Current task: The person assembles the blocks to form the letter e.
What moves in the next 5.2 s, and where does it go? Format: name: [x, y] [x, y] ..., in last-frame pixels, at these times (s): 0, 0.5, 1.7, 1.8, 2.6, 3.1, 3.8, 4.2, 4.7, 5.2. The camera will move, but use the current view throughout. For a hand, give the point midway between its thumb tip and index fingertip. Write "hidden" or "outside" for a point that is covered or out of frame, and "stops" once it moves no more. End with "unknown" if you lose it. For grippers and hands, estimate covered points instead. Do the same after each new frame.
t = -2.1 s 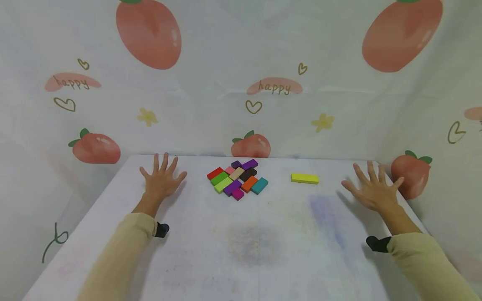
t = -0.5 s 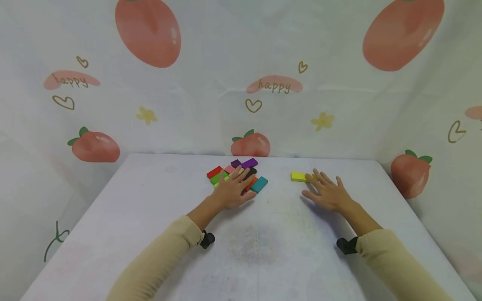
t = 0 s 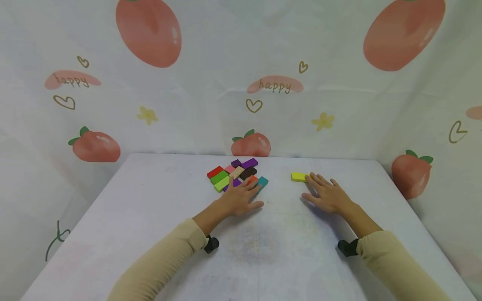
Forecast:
long yellow block: [302, 178] [301, 179] [300, 202] [300, 203] [296, 214] [298, 216] [299, 221] stops
teal block: [262, 182] [262, 183] [269, 205] [270, 206] [276, 214] [277, 217] [278, 221] stops
left hand: [261, 195] [261, 197] [261, 212] [261, 212] [266, 220] [268, 224] [269, 227] [270, 228] [270, 228] [242, 200]

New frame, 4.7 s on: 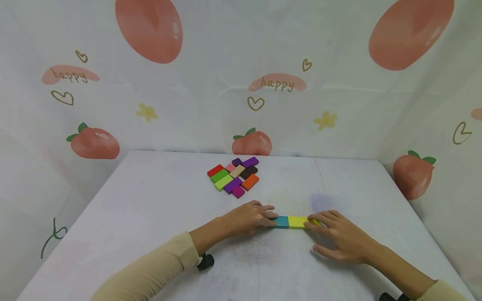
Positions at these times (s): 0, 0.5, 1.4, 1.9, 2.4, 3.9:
small magenta block: [239, 192] [240, 197] [243, 204] [248, 217] [257, 221] [262, 221]
left hand: [271, 228] [243, 199] [237, 211] [244, 221] [252, 226] [258, 226]

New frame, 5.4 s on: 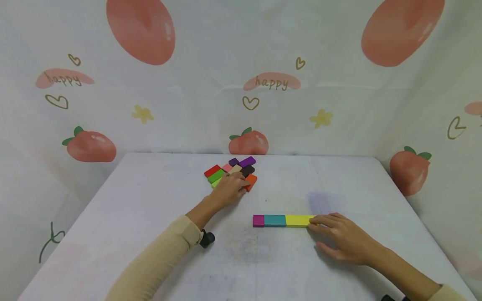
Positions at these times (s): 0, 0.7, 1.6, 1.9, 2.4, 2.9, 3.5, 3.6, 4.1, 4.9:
orange block: [251, 181] [260, 192] [277, 193] [282, 194] [293, 197] [304, 200] [312, 204] stops
left hand: [246, 188] [254, 194] [271, 200] [276, 200] unknown

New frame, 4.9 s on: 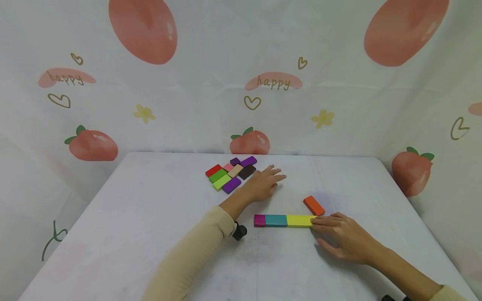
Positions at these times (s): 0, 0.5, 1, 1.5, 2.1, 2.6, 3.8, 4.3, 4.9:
dark brown block: [247, 171] [248, 172] [251, 172] [258, 176] [269, 180] [278, 184] [294, 189] [298, 191] [299, 192]
left hand: [280, 182] [243, 173] [243, 177] [254, 182] [265, 186] [274, 189] [293, 195] [296, 198] [294, 194]

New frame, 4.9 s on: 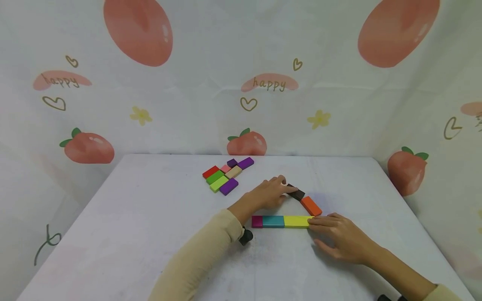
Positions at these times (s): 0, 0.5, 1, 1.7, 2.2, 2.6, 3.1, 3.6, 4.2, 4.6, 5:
beige wooden block: [233, 172] [233, 172] [233, 172] [234, 172] [242, 173] [252, 175] [260, 181] [267, 186] [275, 187] stops
left hand: [291, 195] [258, 182] [233, 178] [232, 181] [240, 182] [248, 186] [254, 190] [261, 195] [268, 195] stops

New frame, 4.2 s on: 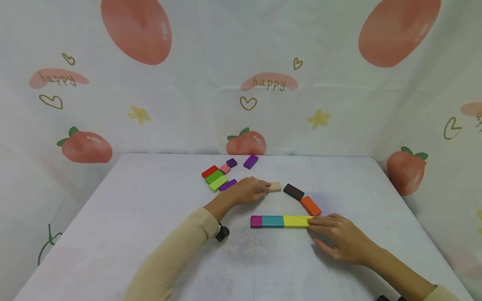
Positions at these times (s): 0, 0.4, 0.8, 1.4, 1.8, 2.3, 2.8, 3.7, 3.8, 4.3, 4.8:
purple block: [251, 161] [251, 161] [251, 161] [251, 161] [251, 161] [252, 159] [255, 165] [254, 179] [253, 181] [253, 189] [254, 193]
left hand: [267, 195] [269, 194] [269, 192] [269, 188] [255, 168] [251, 169] [255, 176] [252, 192] [251, 194] [249, 200] [249, 203]

